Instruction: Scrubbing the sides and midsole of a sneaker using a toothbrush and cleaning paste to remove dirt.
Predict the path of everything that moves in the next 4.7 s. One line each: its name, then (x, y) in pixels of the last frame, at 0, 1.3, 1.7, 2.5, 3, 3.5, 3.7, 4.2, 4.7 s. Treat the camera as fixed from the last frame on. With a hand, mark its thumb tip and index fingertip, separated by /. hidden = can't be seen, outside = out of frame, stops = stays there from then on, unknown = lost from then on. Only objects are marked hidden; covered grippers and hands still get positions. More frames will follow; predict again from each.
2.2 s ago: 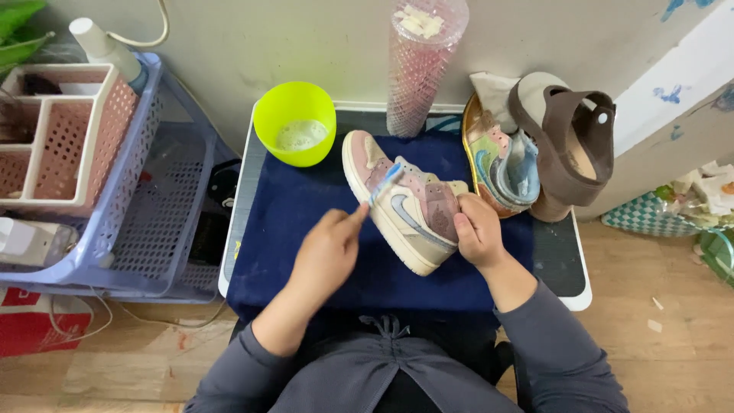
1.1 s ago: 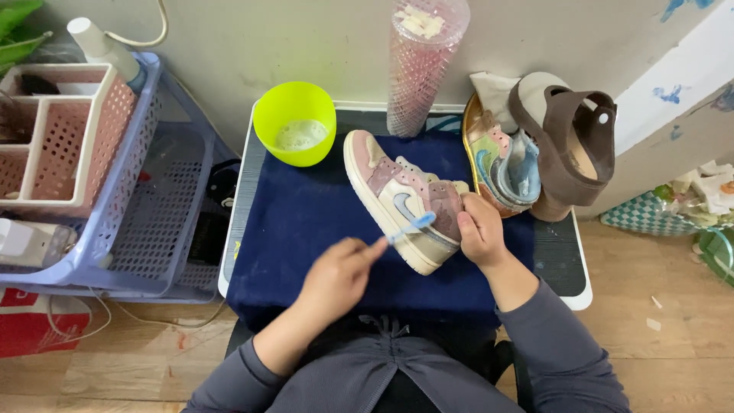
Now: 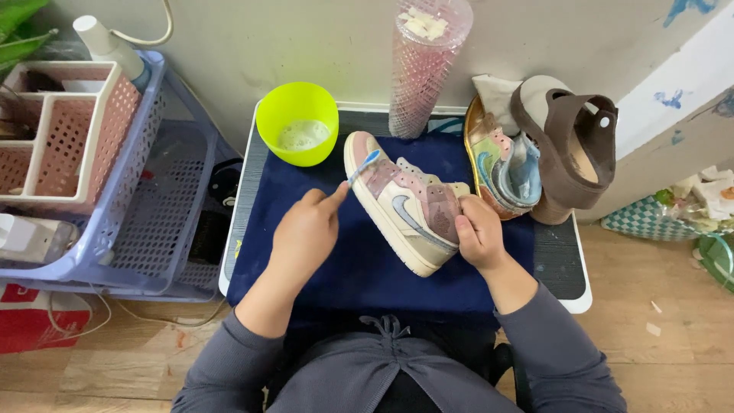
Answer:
blue and white toothbrush: (358, 173) hidden (290, 107) (412, 226) (416, 208) (402, 204) (396, 206) (406, 229) (409, 236)
left hand: (331, 212)/(347, 185) (272, 129)/(274, 136) (265, 126)/(272, 118) (362, 240)/(386, 227) (372, 232)/(392, 215) (361, 225)/(380, 213) (358, 228)/(376, 214) (364, 242)/(383, 231) (369, 249)/(391, 238)
right hand: (459, 214)/(463, 226) (461, 211)/(465, 226) (459, 210)/(463, 225) (468, 207)/(465, 226) (470, 205)/(465, 225) (470, 206)/(464, 226) (470, 205)/(464, 224) (471, 205)/(465, 224) (463, 208)/(463, 230)

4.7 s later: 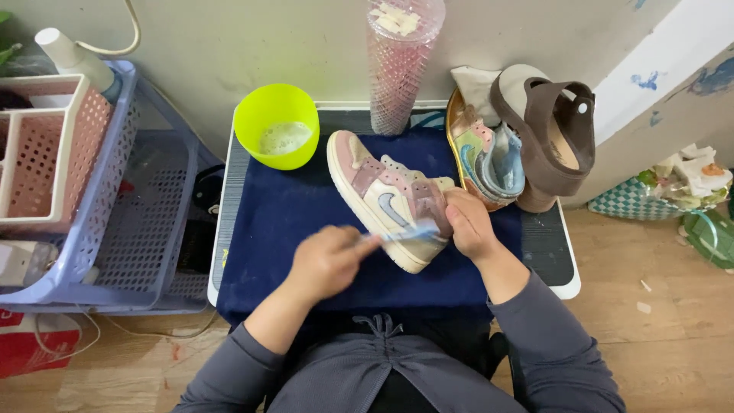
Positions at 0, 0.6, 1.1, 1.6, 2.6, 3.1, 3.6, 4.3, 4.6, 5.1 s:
blue and white toothbrush: (397, 235) (398, 233) (388, 206) (375, 210) (363, 206) (379, 225) (365, 202) (371, 206) (382, 211) (375, 209)
left hand: (357, 251)/(378, 238) (360, 249)/(379, 237) (352, 233)/(367, 220) (341, 237)/(356, 220) (335, 234)/(347, 218) (351, 244)/(361, 234) (336, 232)/(347, 214) (340, 234)/(353, 218) (349, 238)/(363, 223) (344, 238)/(359, 220)
right hand: (448, 204)/(450, 225) (470, 218)/(437, 216) (465, 209)/(441, 219) (461, 201)/(439, 224) (461, 200)/(443, 221) (460, 202)/(440, 220) (455, 214)/(437, 225) (457, 216)/(442, 225) (457, 214)/(438, 223) (457, 215)/(436, 222)

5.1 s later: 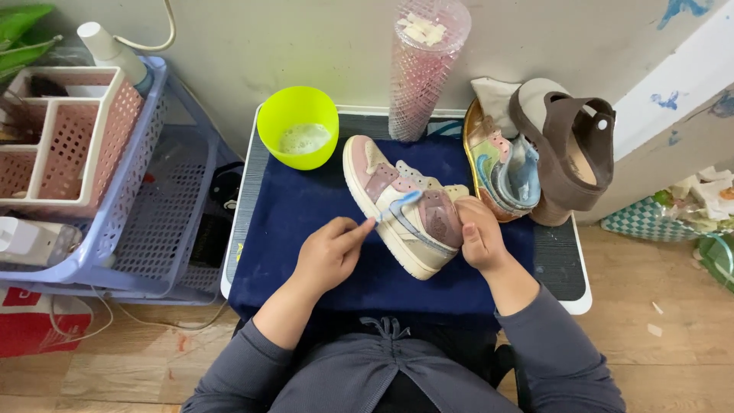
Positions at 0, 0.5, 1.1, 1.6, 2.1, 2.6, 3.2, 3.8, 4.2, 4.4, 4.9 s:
blue and white toothbrush: (390, 211) (374, 200) (366, 203) (387, 239) (375, 218) (397, 238) (368, 193) (362, 183) (357, 174) (358, 184) (353, 190)
left hand: (358, 238)/(373, 221) (347, 230)/(358, 213) (338, 229)/(348, 217) (355, 246)/(366, 243) (342, 239)/(355, 228) (362, 251)/(379, 242) (340, 226)/(351, 209) (331, 217)/(346, 199) (332, 213)/(346, 192) (328, 218)/(342, 198) (321, 221)/(336, 203)

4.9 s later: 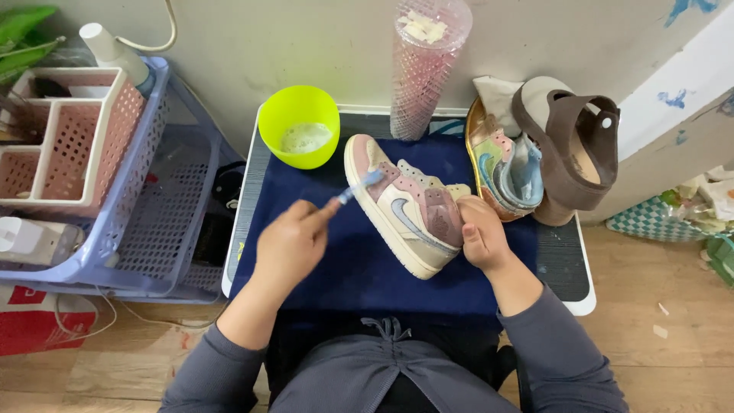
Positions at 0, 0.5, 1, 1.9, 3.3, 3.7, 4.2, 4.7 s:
blue and white toothbrush: (354, 190) (302, 128) (293, 132) (277, 140) (377, 236) (378, 215) (393, 234) (398, 248)
pink and cream high-top sneaker: (405, 208) (404, 207) (406, 206) (397, 210) (392, 194) stops
left hand: (321, 222)/(337, 203) (278, 162)/(288, 145) (273, 126)/(278, 131) (260, 179)/(263, 155) (342, 249)/(365, 239) (344, 240)/(363, 224) (357, 248)/(380, 236) (363, 253)/(387, 246)
right hand: (468, 224)/(458, 230) (471, 222)/(456, 226) (474, 218)/(447, 219) (435, 214)/(440, 212) (424, 213)/(409, 209) (429, 208)/(415, 207) (436, 203)/(428, 204) (437, 202)/(429, 202)

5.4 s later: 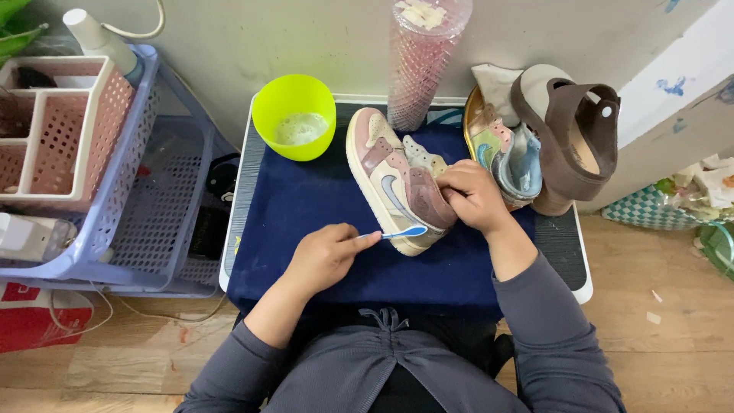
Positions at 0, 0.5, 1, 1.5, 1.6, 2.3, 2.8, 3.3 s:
blue and white toothbrush: (390, 236) (358, 204) (385, 244) (356, 203) (369, 218) (368, 205) (351, 192) (376, 229)
left hand: (354, 247)/(378, 238) (327, 226)/(344, 213) (352, 247)/(374, 244) (324, 219)/(344, 213) (337, 228)/(356, 226) (337, 230)/(356, 212) (326, 224)/(343, 203) (343, 242)/(365, 229)

